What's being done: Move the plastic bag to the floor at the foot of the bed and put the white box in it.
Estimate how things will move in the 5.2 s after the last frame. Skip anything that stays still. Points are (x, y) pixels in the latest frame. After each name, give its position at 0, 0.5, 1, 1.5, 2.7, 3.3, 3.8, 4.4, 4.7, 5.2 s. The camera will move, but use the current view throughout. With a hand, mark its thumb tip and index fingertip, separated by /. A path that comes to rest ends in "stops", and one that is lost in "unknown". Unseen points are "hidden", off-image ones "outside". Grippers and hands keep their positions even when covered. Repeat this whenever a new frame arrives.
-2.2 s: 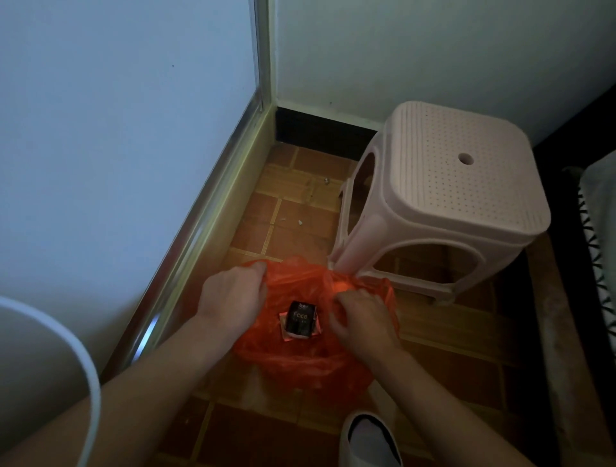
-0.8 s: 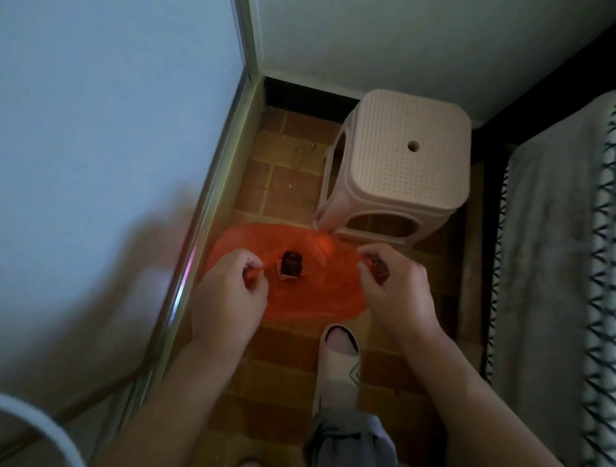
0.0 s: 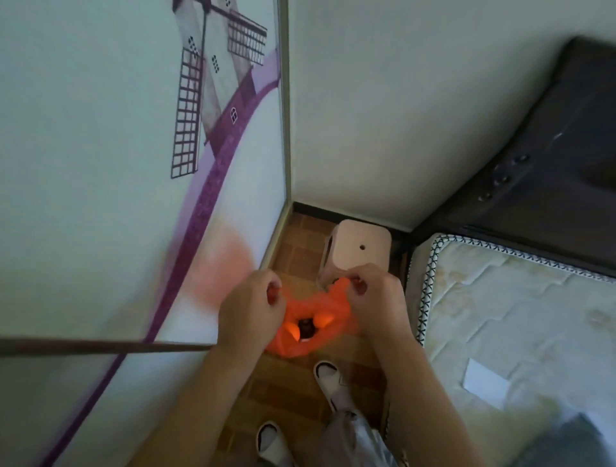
red plastic bag: (310, 322) (301, 348) (172, 432) outside hidden hidden hidden hidden hidden hidden
left hand: (281, 295)/(281, 288) (218, 293)/(219, 288) outside unknown
right hand: (352, 285)/(344, 279) (322, 237)/(305, 232) (141, 294)/(120, 310) outside unknown

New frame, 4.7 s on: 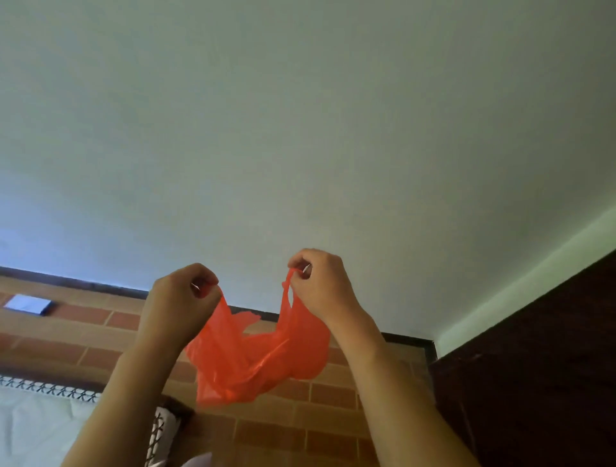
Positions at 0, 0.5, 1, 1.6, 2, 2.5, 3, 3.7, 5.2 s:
red plastic bag: (257, 354) (231, 266) (176, 218) (119, 192) (74, 205) outside outside outside outside
left hand: (213, 294)/(217, 289) (184, 229)/(186, 223) (142, 191)/(142, 185) (61, 177)/(58, 170) (4, 206)/(2, 196) outside outside outside outside
right hand: (299, 272)/(290, 267) (259, 209)/(251, 205) (202, 176)/(194, 174) (124, 151)/(113, 151) (76, 162)/(65, 161) outside outside outside outside

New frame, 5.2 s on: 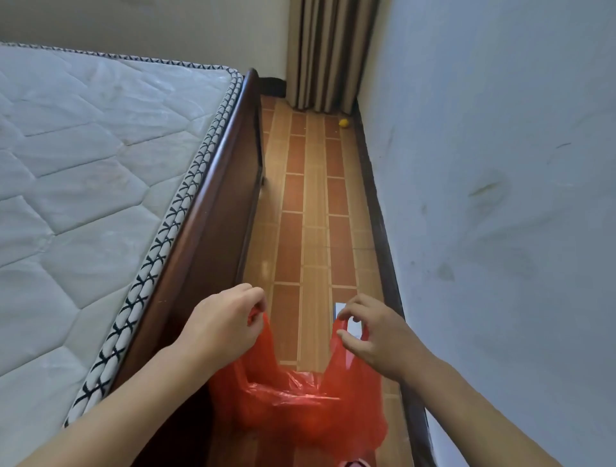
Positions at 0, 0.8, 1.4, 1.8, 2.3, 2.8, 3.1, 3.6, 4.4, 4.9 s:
red plastic bag: (300, 404) (263, 406) (315, 405) (312, 391) (321, 384) (319, 406) (304, 403) (305, 392) (315, 405) (292, 432)
left hand: (261, 316)/(261, 313) (240, 285)/(250, 281) (309, 367)/(316, 338) (285, 365)/(272, 317) (281, 359)/(283, 323) (271, 407)/(285, 393) (273, 391)/(275, 389) (251, 381)/(267, 377) (291, 371)/(295, 336) (252, 386)/(257, 350)
right hand: (339, 332)/(338, 325) (266, 427)/(281, 368) (335, 355)/(322, 343) (353, 352)/(342, 339) (293, 389)/(300, 349) (324, 365)/(322, 346) (305, 404)/(305, 362) (340, 369)/(332, 363) (300, 392)/(303, 343) outside/(312, 399)

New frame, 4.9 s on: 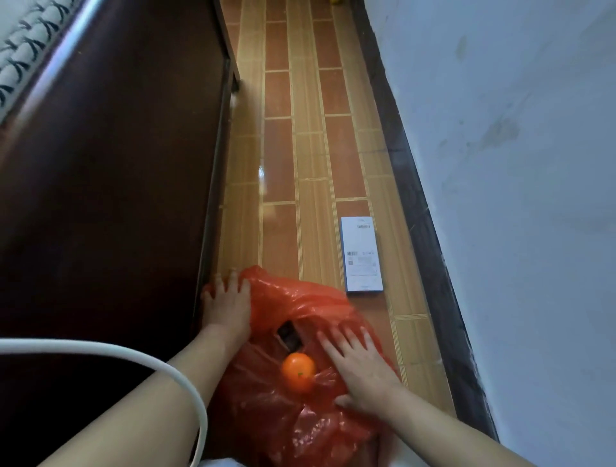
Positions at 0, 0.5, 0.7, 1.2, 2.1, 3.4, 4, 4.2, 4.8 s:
red plastic bag: (298, 366) (306, 364) (309, 360) (318, 347) (314, 338) (317, 350) (310, 348) (311, 346) (321, 319)
white box with blue edge: (361, 254) (361, 254) (361, 254) (361, 254) (361, 235) (303, 340) (305, 336) (305, 336) (315, 319)
left hand: (243, 320)/(245, 280) (301, 314)/(303, 288) (279, 331)/(290, 277) (277, 320)/(259, 273) (276, 316)/(274, 273) (238, 303)/(252, 297) (262, 338)/(259, 309) (245, 321)/(258, 303) (248, 274)/(263, 262)
right hand: (332, 401)/(320, 327) (312, 355)/(309, 308) (317, 387)/(300, 329) (359, 346)/(334, 298) (341, 258)/(377, 230) (336, 360)/(303, 325) (338, 330)/(343, 300) (346, 333)/(359, 306) (399, 241)/(385, 234)

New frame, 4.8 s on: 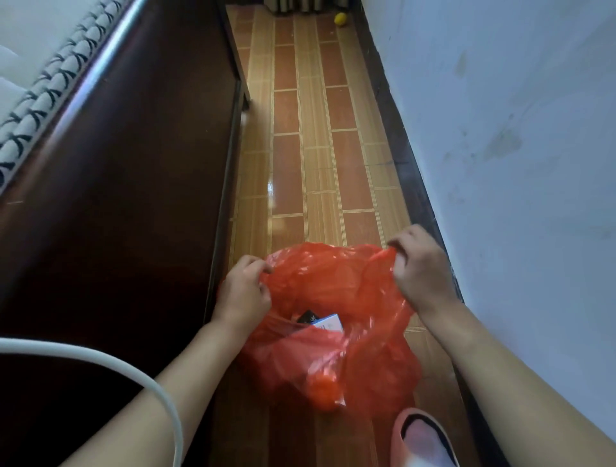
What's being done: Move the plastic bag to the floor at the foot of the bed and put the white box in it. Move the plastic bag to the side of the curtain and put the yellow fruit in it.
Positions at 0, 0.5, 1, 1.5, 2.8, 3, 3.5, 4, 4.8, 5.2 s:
red plastic bag: (329, 329) (318, 332) (326, 330) (326, 322) (302, 250) (305, 80) hidden hidden hidden hidden
white box with blue edge: (322, 329) (319, 329) (315, 329) (290, 325) (286, 255) (243, 101) hidden hidden hidden hidden
left hand: (257, 285)/(271, 273) (239, 287)/(251, 292) (267, 253)/(261, 257) (233, 274)/(223, 273) unknown
right hand: (406, 251)/(391, 244) (370, 288)/(370, 258) (387, 273)/(386, 273) (435, 325)/(427, 324) (425, 243)/(429, 269) (504, 145)/(513, 158) unknown

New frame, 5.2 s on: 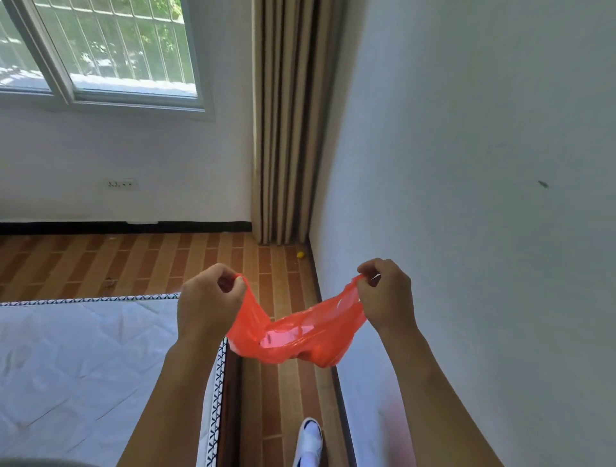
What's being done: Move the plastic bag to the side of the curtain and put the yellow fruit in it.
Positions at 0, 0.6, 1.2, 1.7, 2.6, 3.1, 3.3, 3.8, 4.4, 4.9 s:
red plastic bag: (296, 332) (313, 263) (290, 204) (274, 177) (267, 193) (270, 222) (270, 231) (263, 245) (264, 265) (267, 268)
white box with blue edge: (287, 336) (299, 288) (283, 237) (270, 213) (255, 226) (260, 245) (264, 251) (265, 257) (265, 267) (265, 267)
left hand: (239, 280)/(241, 282) (273, 212)/(273, 214) (259, 176)/(258, 178) (248, 158)/(248, 160) (248, 193)/(246, 192) (256, 218)/(254, 220) (256, 221)/(255, 221) (246, 240)/(241, 226) (253, 260)/(243, 247) (254, 263)/(247, 247)
right hand: (365, 276)/(360, 269) (350, 211)/(344, 206) (322, 178)/(318, 173) (302, 158)/(297, 155) (289, 192)/(284, 189) (285, 221)/(281, 219) (283, 225)/(281, 223) (269, 243)/(267, 236) (273, 266)/(269, 257) (268, 277)/(259, 268)

